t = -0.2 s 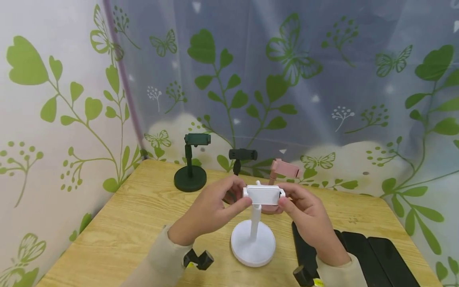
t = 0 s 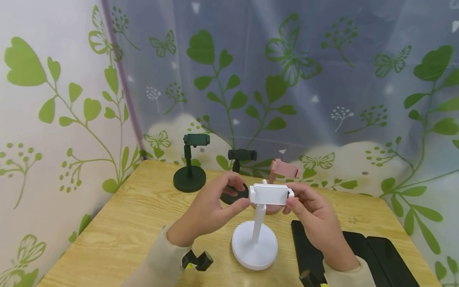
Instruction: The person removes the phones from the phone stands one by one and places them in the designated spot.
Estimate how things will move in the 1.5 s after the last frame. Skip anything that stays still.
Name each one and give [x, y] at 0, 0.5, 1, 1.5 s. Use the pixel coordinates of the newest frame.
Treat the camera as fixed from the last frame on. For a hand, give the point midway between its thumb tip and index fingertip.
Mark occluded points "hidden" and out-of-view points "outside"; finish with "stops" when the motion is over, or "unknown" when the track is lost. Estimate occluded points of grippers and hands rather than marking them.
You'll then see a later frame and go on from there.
white phone stand: [258, 224] [309, 202] [332, 182] hidden
right hand: [285, 190] [353, 163] [351, 156] unknown

